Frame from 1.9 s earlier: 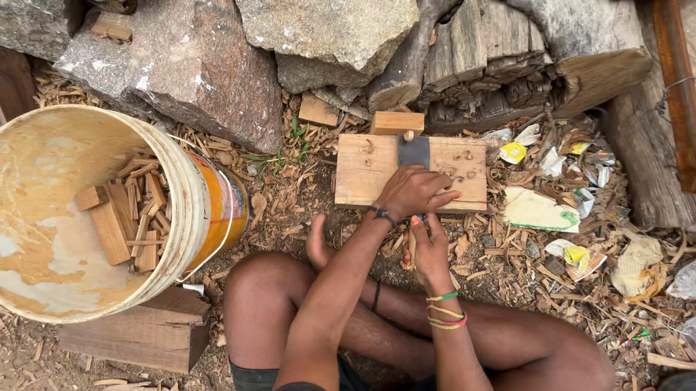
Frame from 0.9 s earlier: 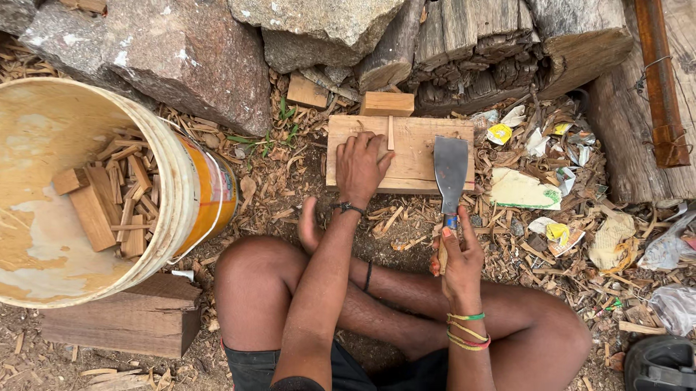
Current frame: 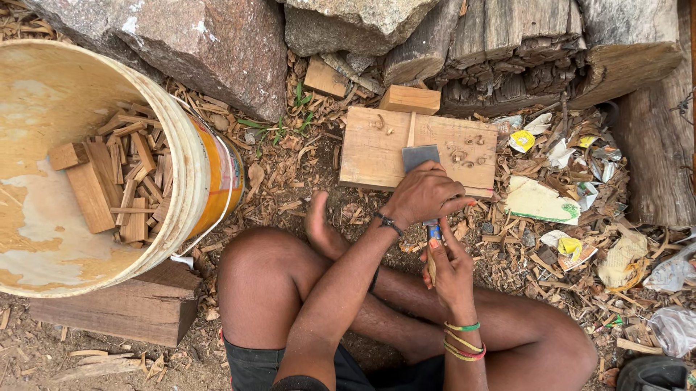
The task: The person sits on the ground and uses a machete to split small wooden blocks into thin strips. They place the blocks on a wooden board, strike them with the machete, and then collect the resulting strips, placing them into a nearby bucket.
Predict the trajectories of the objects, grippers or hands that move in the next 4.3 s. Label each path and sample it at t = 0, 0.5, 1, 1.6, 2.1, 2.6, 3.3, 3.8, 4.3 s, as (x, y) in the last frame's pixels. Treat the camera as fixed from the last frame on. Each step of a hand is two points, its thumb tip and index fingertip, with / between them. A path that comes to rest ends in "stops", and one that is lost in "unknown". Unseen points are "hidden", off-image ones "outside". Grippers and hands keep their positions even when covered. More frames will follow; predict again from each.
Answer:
wide-bladed chisel with wooden handle: (428, 209) (416, 211) (415, 206) (413, 204) (411, 202) (410, 197) (420, 175) (425, 179) (446, 211)
left hand: (473, 206)/(456, 198) (459, 202)/(435, 195) (458, 201)/(436, 194) (456, 197)/(437, 192) (455, 195)/(434, 188) (456, 185)/(437, 183) (463, 170)/(450, 165) (471, 182)/(457, 174) (486, 214)/(461, 211)
right hand: (433, 242)/(441, 217) (415, 237)/(427, 215) (407, 235)/(424, 213) (406, 232)/(423, 209) (403, 228)/(418, 205) (406, 222)/(420, 198) (411, 207)/(427, 186) (427, 203)/(435, 186) (446, 242)/(455, 220)

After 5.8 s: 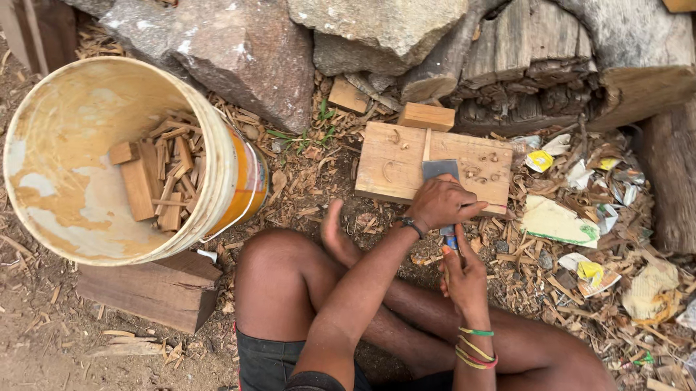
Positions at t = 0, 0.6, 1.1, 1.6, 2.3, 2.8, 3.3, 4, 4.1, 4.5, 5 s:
wide-bladed chisel with wooden handle: (447, 223) (442, 225) (439, 220) (441, 191) (485, 209) (478, 236) (470, 237) (447, 232) (448, 229) stops
left hand: (485, 209)/(467, 210) (481, 211)/(461, 211) (481, 207)/(466, 206) (487, 198)/(465, 199) (448, 173)/(441, 151) (439, 176)/(429, 151) (431, 164)/(420, 150) (495, 240)/(482, 229) (493, 237)/(472, 231) (494, 230)/(463, 226) (493, 226)/(464, 223)
right hand: (443, 250)/(456, 227) (435, 250)/(452, 227) (430, 242)/(449, 221) (432, 226)/(449, 207) (470, 235)/(491, 215) (463, 266)/(489, 243) (458, 266)/(482, 242) (447, 259)/(455, 239) stops

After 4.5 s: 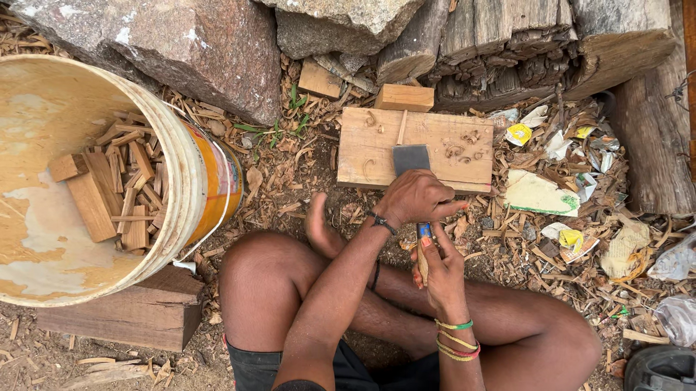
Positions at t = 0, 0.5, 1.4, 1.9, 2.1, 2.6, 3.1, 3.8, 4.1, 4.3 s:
wide-bladed chisel with wooden handle: (421, 210) (420, 207) (419, 206) (418, 208) (417, 208) (406, 196) (456, 216) (467, 219) (449, 214) (446, 212)
left hand: (465, 207)/(435, 206) (464, 203)/(436, 203) (463, 204)/(438, 200) (463, 212)/(434, 202) (461, 213)/(430, 204) (446, 191)/(417, 187) (388, 139)/(385, 125) (398, 141)/(384, 135) (407, 138)/(387, 137) (415, 140)/(383, 137)
right hand: (425, 239)/(431, 217) (424, 236)/(430, 215) (422, 236)/(431, 215) (423, 237)/(430, 218) (420, 237)/(427, 219) (406, 225)/(417, 204) (446, 246)/(465, 223) (454, 251)/(476, 225) (437, 246)/(459, 221) (436, 242)/(457, 218)

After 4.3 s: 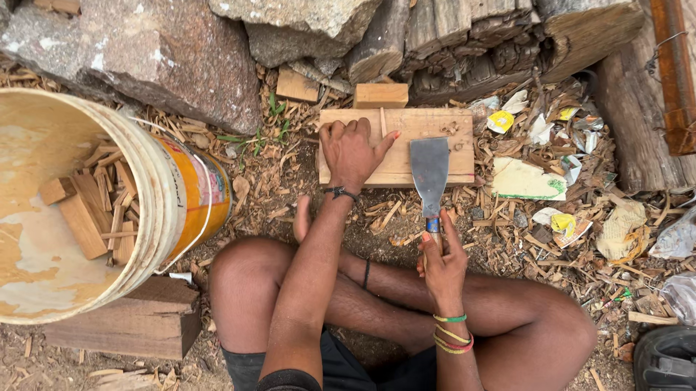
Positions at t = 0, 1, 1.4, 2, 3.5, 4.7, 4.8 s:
wide-bladed chisel with wooden handle: (432, 205) (404, 212) (405, 210) (405, 210) (403, 198) stops
left hand: (395, 135)/(364, 135) (448, 213)/(420, 213) (447, 209)/(423, 211) (448, 209)/(424, 209) (440, 205)/(414, 199) (444, 200)/(419, 199) (445, 193)/(418, 197)
right hand: (423, 236)/(444, 210) (405, 239)/(402, 226) (405, 238)/(406, 223) (406, 236)/(406, 224) (403, 232)/(411, 216) stops

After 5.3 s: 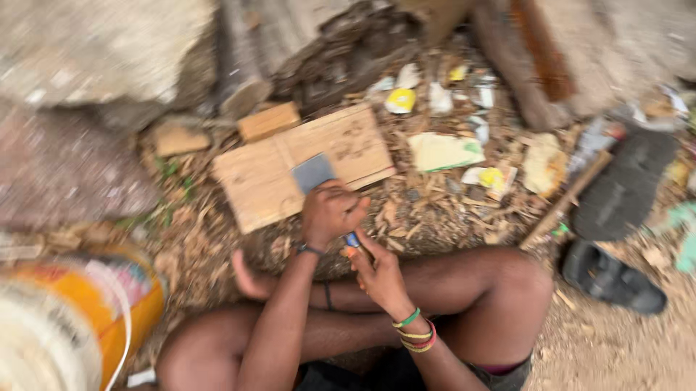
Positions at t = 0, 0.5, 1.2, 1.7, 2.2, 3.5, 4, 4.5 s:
wide-bladed chisel with wooden handle: (339, 216) (339, 216) (324, 213) (323, 204) (320, 191) (365, 208) (361, 219) (408, 226)
left hand: (367, 199)/(355, 206) (363, 192)/(350, 210) (356, 200)/(338, 205) (355, 190)/(337, 194) (356, 178)/(340, 179) (298, 174)/(273, 154) (303, 183)/(273, 156) outside
right hand: (350, 251)/(355, 226) (354, 245)/(358, 221) (332, 247)/(338, 224) (325, 234)/(330, 211) (323, 221)/(330, 196) (365, 238)/(377, 207) (369, 247)/(375, 215) (413, 265)/(422, 226)

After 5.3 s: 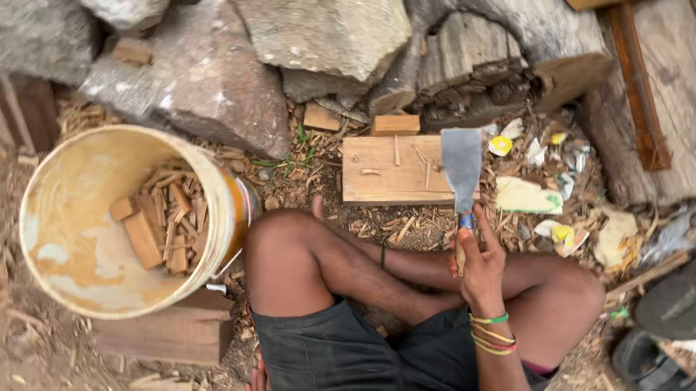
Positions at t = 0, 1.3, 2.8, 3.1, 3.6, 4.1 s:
wide-bladed chisel with wooden handle: (464, 200) (421, 214) (409, 205) (406, 196) (413, 192) (473, 201)
left hand: (263, 334)/(250, 330) (455, 207)/(432, 210) (446, 205)/(421, 198) (444, 198)/(418, 192) (444, 189)/(437, 178) (381, 166)/(367, 138)
right hand: (459, 233)/(473, 207) (432, 243)/(433, 225) (410, 232)/(418, 214) (407, 225)/(416, 207) (411, 215)/(419, 197) (461, 231)/(478, 209)

